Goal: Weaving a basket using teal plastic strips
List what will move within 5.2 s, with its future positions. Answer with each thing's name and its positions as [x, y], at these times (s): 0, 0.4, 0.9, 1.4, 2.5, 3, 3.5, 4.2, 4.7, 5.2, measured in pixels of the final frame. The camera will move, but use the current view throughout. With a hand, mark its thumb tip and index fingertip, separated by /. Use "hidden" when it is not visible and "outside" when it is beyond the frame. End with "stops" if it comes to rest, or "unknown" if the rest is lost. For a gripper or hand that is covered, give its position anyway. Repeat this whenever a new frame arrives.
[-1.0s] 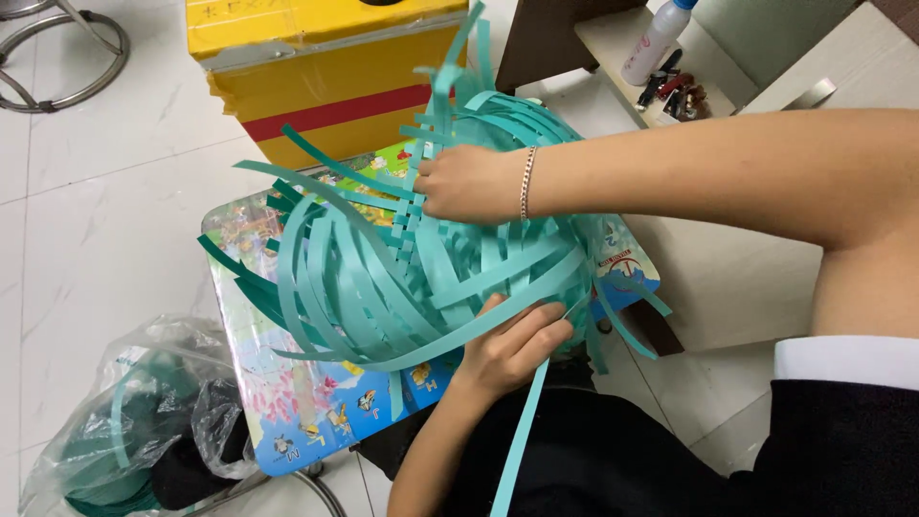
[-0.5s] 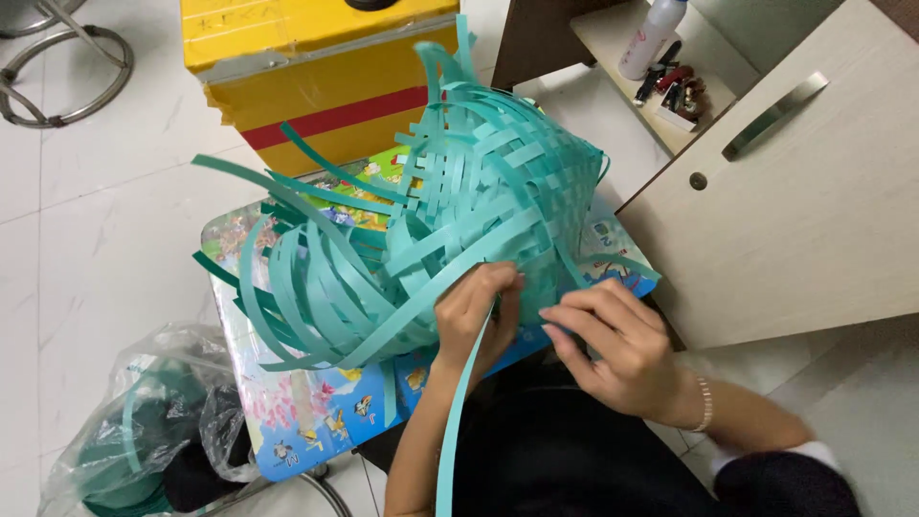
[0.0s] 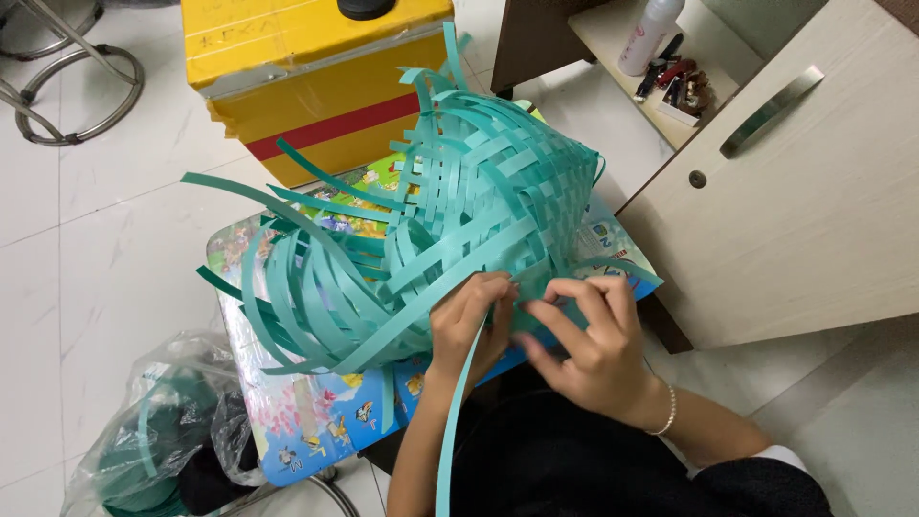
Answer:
teal woven plastic basket: [467, 230] [477, 226] [482, 223] [485, 225] [482, 226] [474, 231] [475, 224] stops
long teal plastic strip: [458, 395] [431, 396] [475, 378] [514, 384] [526, 383] [510, 387] [527, 385] [513, 385] [496, 384] [511, 383]
left hand: [509, 279]/[517, 290] [512, 269]/[522, 269] [547, 265]/[559, 266] [569, 288]/[578, 283] [557, 271]/[568, 267] [555, 270]/[563, 268] [565, 274]/[578, 275] [560, 270]/[568, 271] [568, 275]/[576, 273] [554, 271]/[566, 269]
right hand: [517, 329]/[524, 306] [525, 306]/[537, 285] [566, 283]/[574, 277] [577, 289]/[591, 274] [588, 293]/[575, 253] [580, 305]/[569, 257] [581, 302]/[584, 255] [577, 298]/[570, 269] [596, 279]/[621, 288] [584, 275]/[578, 265]

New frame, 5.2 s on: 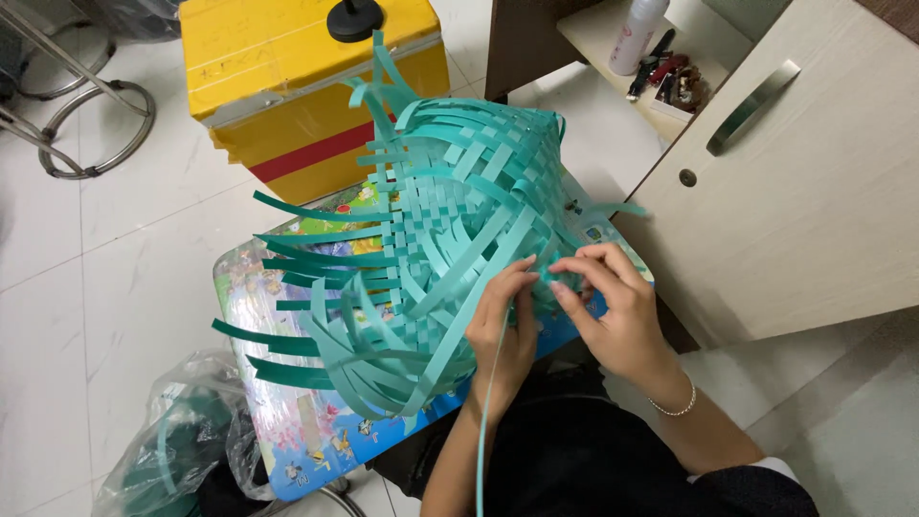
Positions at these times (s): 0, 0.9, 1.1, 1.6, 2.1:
long teal plastic strip: [490, 388] [496, 388] [487, 390] [510, 397] [513, 392]
left hand: [527, 277]/[537, 274] [515, 286]/[531, 277] [517, 282]/[534, 271] [547, 308]/[552, 297] [540, 318]/[548, 305]
right hand: [557, 279]/[551, 270] [590, 302]/[605, 303] [567, 294]/[576, 292] [580, 289]/[561, 229] [608, 283]/[606, 248]

